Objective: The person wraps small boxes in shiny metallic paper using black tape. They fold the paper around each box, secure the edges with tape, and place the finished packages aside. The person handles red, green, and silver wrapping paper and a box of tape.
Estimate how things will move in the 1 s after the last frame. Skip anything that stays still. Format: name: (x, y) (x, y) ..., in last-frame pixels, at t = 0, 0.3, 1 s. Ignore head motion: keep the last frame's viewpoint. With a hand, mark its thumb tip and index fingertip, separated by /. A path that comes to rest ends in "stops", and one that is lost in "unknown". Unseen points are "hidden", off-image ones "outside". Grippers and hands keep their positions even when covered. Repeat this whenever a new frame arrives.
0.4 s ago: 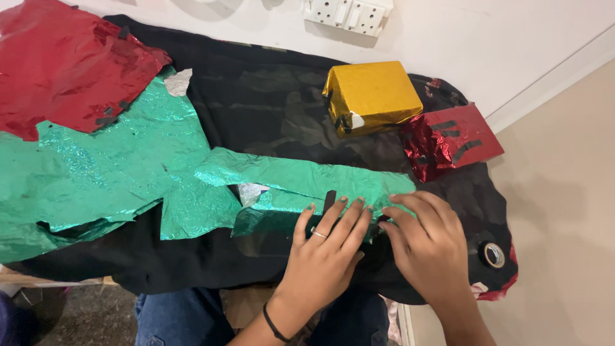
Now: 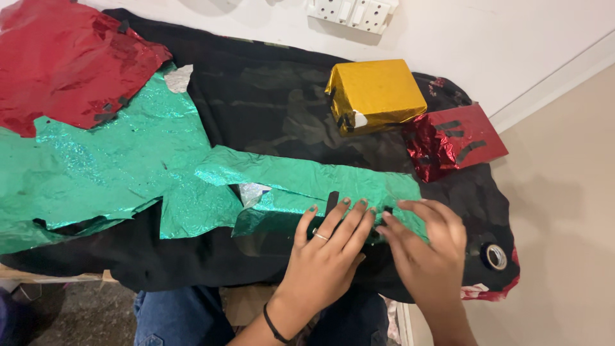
left hand: (359, 256)/(371, 212) (358, 255)/(369, 209) (283, 257)/(269, 238)
right hand: (384, 229)/(388, 216) (372, 234)/(380, 208) (373, 265)/(410, 219)

